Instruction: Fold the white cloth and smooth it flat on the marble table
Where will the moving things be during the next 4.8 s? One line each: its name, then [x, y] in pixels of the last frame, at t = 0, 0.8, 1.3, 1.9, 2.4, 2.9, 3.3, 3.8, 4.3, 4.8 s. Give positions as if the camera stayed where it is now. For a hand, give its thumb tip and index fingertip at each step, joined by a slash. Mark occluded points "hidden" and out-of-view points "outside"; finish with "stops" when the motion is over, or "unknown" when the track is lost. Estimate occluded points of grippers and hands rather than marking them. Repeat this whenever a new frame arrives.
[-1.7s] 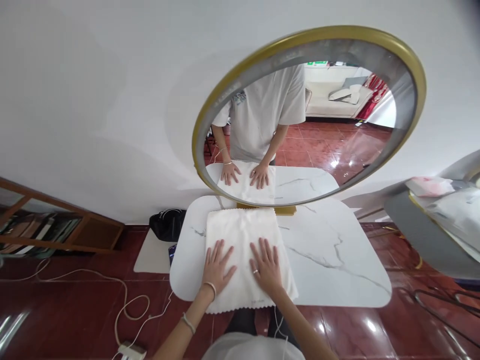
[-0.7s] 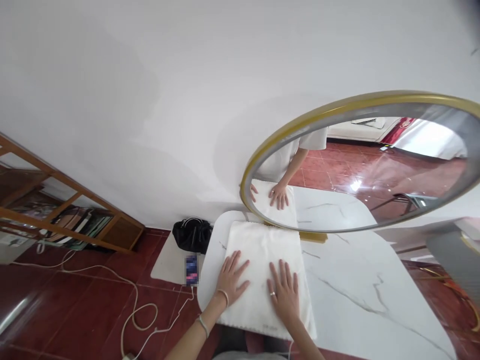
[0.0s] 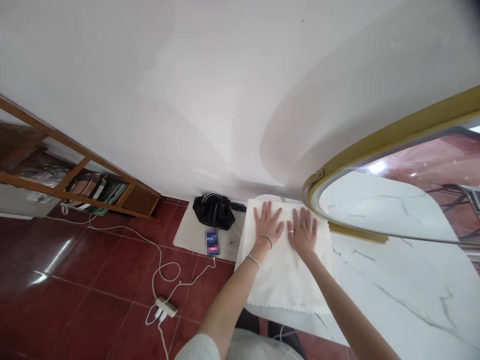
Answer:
white cloth: [285, 252] [281, 261] [281, 243] [303, 276] [274, 249] [309, 272] [309, 272] [269, 275] [288, 280] hidden
left hand: [284, 223]/[282, 209] [281, 230]/[280, 213] [271, 241]/[277, 229] [290, 299]/[293, 274] [258, 256]/[263, 240] [292, 284]/[298, 267] [287, 281]/[296, 266] [230, 237]/[226, 241] [275, 244]/[272, 240] unknown
right hand: [290, 223]/[296, 210] [285, 232]/[289, 216] [288, 224]/[285, 213] [294, 292]/[296, 273] [268, 254]/[267, 238] [300, 282]/[300, 265] [297, 278]/[297, 261] [269, 298]/[264, 271] [277, 303]/[271, 279] unknown

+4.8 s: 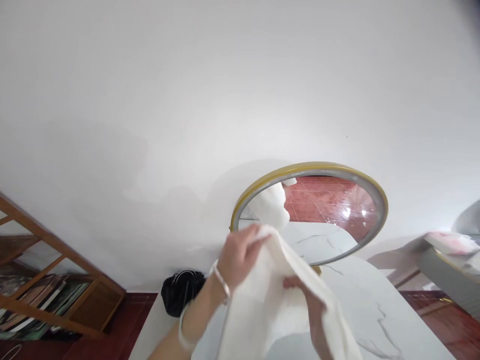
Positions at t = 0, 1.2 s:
white cloth: [276, 300] [285, 205]
left hand: [263, 235]/[266, 238] [290, 176]/[281, 171]

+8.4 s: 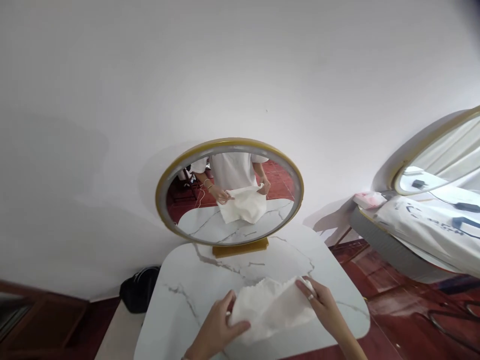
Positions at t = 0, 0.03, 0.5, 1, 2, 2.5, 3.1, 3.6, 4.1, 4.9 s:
white cloth: [271, 308] [270, 312] [256, 340] [239, 353] [238, 356] [291, 296] [364, 335] [314, 298] [314, 298] [301, 275]
left hand: [247, 321]/[242, 298] [248, 329]/[243, 301] [226, 341]/[217, 340] outside outside [233, 298]/[241, 290] [285, 306]/[292, 313] [274, 257]/[270, 249] [272, 260]/[268, 246] [279, 240]/[269, 235]
right hand: [299, 282]/[301, 295] [297, 284]/[297, 293] [297, 335]/[288, 332] outside [303, 359]/outside [366, 255]/[363, 253] [419, 288]/[412, 284] [319, 246]/[313, 237] [322, 248]/[315, 247] [288, 242]/[285, 230]

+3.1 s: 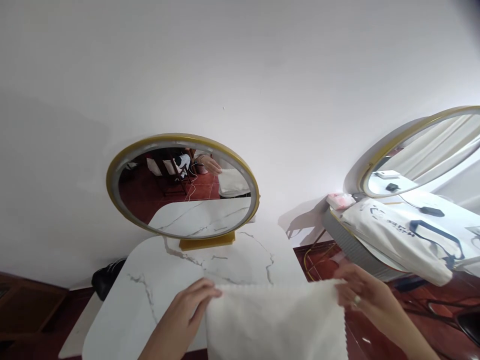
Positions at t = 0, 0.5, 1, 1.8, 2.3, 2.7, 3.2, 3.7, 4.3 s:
white cloth: [276, 323] [267, 290] [268, 291] [262, 270] [265, 279] [262, 255] [264, 272] [264, 252] [268, 265]
left hand: [210, 295]/[220, 302] [237, 252]/[236, 244] [234, 254]/[233, 241] [247, 236]/[240, 231] [252, 260]/[250, 245] [253, 233]/[251, 227] [253, 273]/[253, 254] [253, 249]/[258, 241] [263, 276]/[263, 260]
right hand: [338, 283]/[337, 280] [282, 243]/[279, 234] [287, 245]/[281, 244] [256, 239]/[256, 227] [260, 254]/[259, 241] [255, 228]/[253, 224] [270, 261]/[268, 249] [268, 233]/[268, 226] [277, 266]/[280, 249]

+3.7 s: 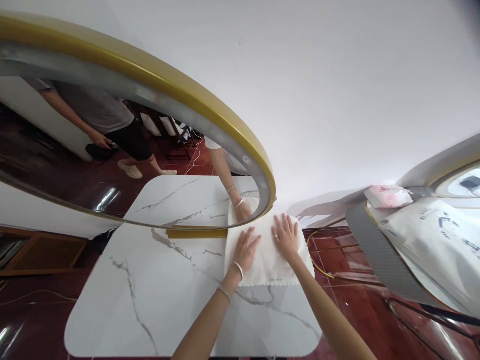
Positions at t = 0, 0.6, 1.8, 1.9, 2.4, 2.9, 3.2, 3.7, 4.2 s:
white cloth: [266, 250] [270, 269] [239, 291] [231, 295] [215, 290] [192, 291] [197, 289] [203, 286] [197, 286]
left hand: [254, 246]/[262, 236] [261, 282]/[264, 263] [270, 258]/[276, 244] [259, 258]/[264, 243] [202, 255]/[206, 239] [187, 253]/[188, 237] [198, 255]/[209, 243] [210, 258]/[212, 241] [207, 258]/[209, 241]
right hand: [275, 228]/[276, 217] [281, 271]/[288, 252] [259, 297]/[262, 276] [249, 299]/[251, 276] [220, 252]/[222, 236] [196, 255]/[199, 237] [208, 257]/[211, 244] [207, 282]/[207, 265] [189, 300]/[193, 278]

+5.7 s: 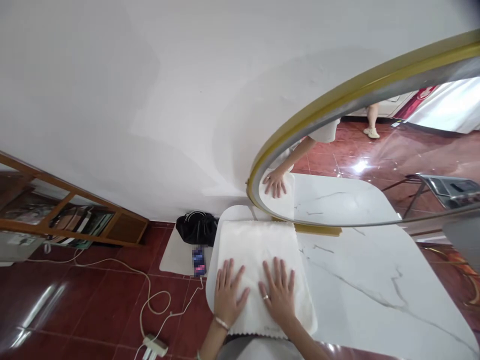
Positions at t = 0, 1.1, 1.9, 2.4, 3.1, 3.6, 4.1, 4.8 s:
white cloth: [260, 274] [256, 256] [250, 246] [249, 276] [244, 264] [299, 283] [310, 302] [267, 265]
left hand: [246, 289]/[245, 269] [251, 231]/[259, 222] [241, 237]/[246, 227] [238, 297]/[239, 275] [229, 274]/[231, 257] [282, 290]/[286, 273] [288, 305]/[295, 289] [235, 255]/[241, 253]
right hand: [264, 285]/[266, 265] [261, 227]/[260, 217] [258, 228]/[253, 221] [246, 295]/[246, 271] [241, 283]/[241, 259] [295, 300]/[297, 279] [303, 315]/[304, 292] [262, 294]/[262, 273]

